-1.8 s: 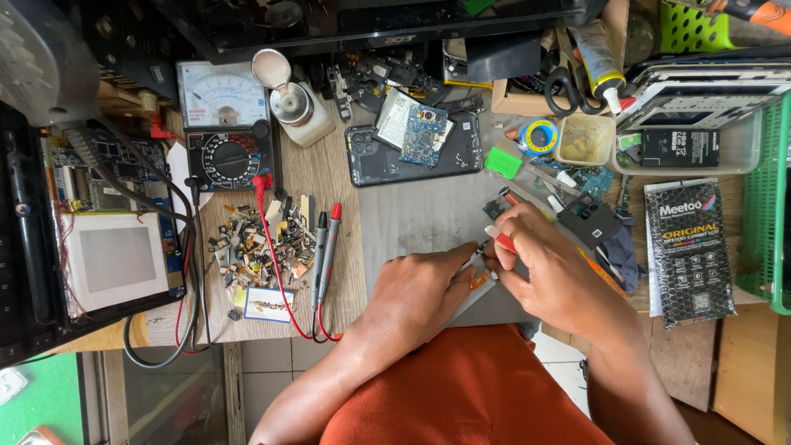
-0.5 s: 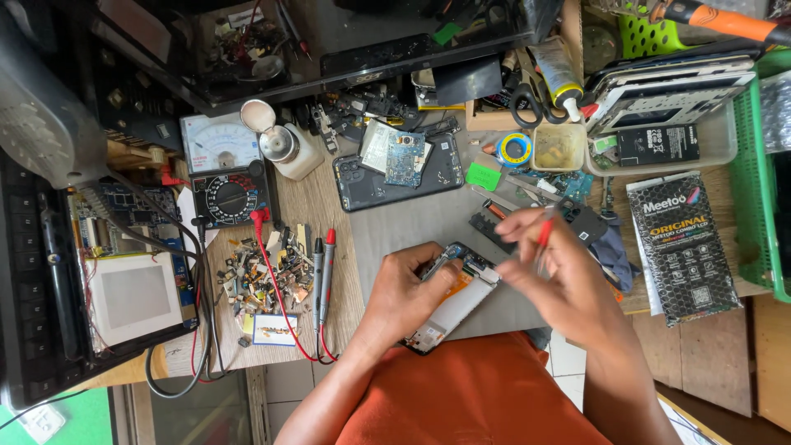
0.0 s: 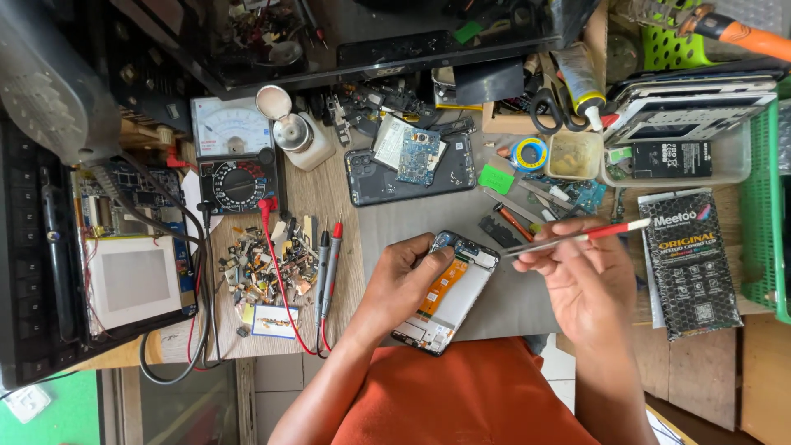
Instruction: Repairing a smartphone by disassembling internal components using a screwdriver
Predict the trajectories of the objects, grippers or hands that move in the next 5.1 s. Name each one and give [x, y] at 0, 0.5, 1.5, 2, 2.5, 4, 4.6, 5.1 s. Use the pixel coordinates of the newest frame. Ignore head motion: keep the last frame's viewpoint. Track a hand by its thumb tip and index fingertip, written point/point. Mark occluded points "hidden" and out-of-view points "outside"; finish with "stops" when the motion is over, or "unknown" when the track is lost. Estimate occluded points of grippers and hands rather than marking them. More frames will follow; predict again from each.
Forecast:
metal tweezers with red grip: [578, 236] [537, 253] [529, 249] [530, 257] [542, 255] [546, 259] [555, 261] [546, 278]
left hand: [447, 253]/[440, 275] [450, 258]/[448, 281] [460, 260]/[446, 278] [465, 272]/[456, 269] [455, 263]/[454, 263] [459, 261]/[446, 262] [465, 261]/[449, 265] [456, 251]/[435, 263]
right hand: [573, 244]/[557, 235] [509, 260]/[516, 247] [507, 255]/[512, 245] [505, 263]/[510, 254] [522, 260]/[525, 249] [521, 260]/[527, 254] [534, 258]/[541, 253] [521, 273]/[540, 268]

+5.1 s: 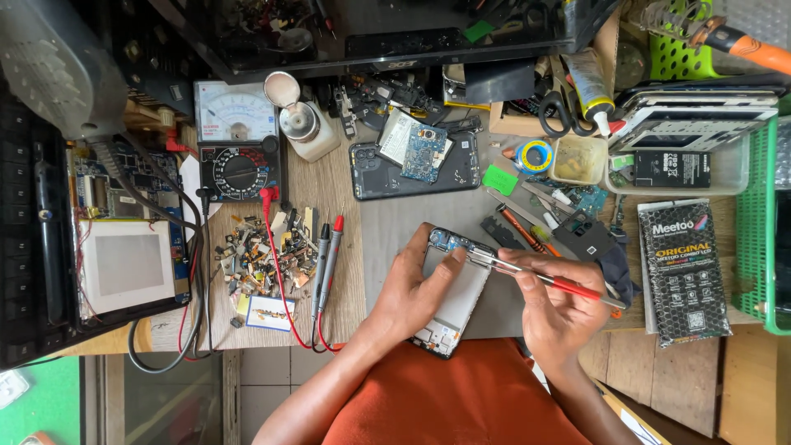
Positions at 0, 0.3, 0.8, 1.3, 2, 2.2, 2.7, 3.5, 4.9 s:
opened smartphone frame with orange flex cable: [450, 293] [450, 293] [456, 306] [450, 309] [446, 310] [441, 314] [443, 314] [447, 322] [446, 325]
metal tweezers with red grip: [550, 279] [553, 278] [563, 287] [567, 303] [554, 304] [555, 306] [556, 307] stops
left hand: [461, 250]/[439, 261] [449, 246]/[434, 262] [443, 254]/[444, 241] [446, 261]/[448, 270] [443, 260]/[443, 239] [442, 263]/[445, 249] [445, 260]/[439, 274] [459, 272]/[449, 276] [464, 277]/[447, 289]
right hand: [526, 274]/[544, 269] [531, 270]/[546, 265] [533, 274]/[557, 273] [534, 287]/[546, 285] [516, 288]/[536, 282] [514, 295]/[536, 284] [520, 296]/[530, 284] [524, 300]/[539, 295] [523, 298]/[533, 293]

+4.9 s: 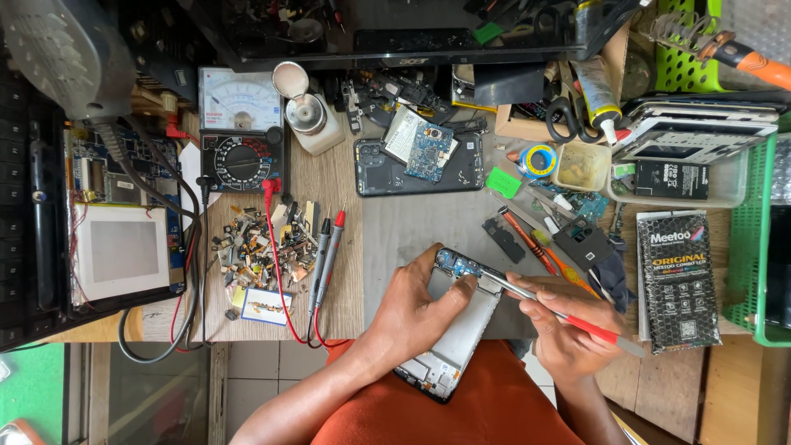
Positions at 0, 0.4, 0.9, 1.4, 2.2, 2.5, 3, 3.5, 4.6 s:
metal tweezers with red grip: [564, 316] [566, 315] [572, 317] [569, 316] [566, 289] [561, 274] [554, 279] [582, 284] [553, 308]
left hand: [469, 277]/[452, 289] [471, 279]/[451, 289] [462, 275]/[450, 285] [462, 272]/[458, 283] [457, 273]/[466, 272] [456, 272]/[467, 267] [462, 267]/[472, 262] [464, 277]/[458, 277] [458, 276]/[435, 305]
right hand: [528, 301]/[538, 296] [534, 302]/[542, 296] [539, 301]/[555, 298] [528, 296]/[549, 293] [522, 278]/[543, 274] [520, 266]/[539, 263] [511, 272]/[528, 269] [555, 277]/[567, 269] [483, 303]/[491, 291]

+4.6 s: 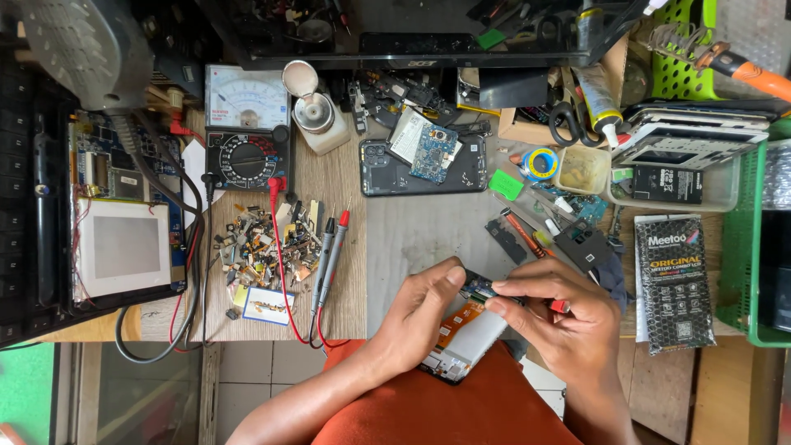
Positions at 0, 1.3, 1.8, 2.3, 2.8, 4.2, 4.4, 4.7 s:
opened smartphone frame with orange flex cable: [467, 326] [480, 281] [489, 280] [506, 271] [489, 263] [485, 278] [480, 297] [468, 321]
metal tweezers with red grip: [559, 305] [577, 324] [572, 337] [591, 322] [557, 308] [574, 271] [586, 261] [565, 265]
left hand: [465, 273]/[441, 303] [479, 278]/[462, 258] [480, 277]/[477, 256] [528, 326]/[510, 216] [517, 281]/[494, 217] [483, 258]/[498, 254] [487, 268]/[492, 256] [467, 272]/[464, 261]
right hand: [489, 301]/[498, 289] [503, 290]/[522, 272] [502, 295]/[523, 281] [519, 286]/[533, 261] [521, 279]/[519, 256] [521, 257]/[524, 238] [521, 253]/[523, 234] [519, 263]/[515, 245]

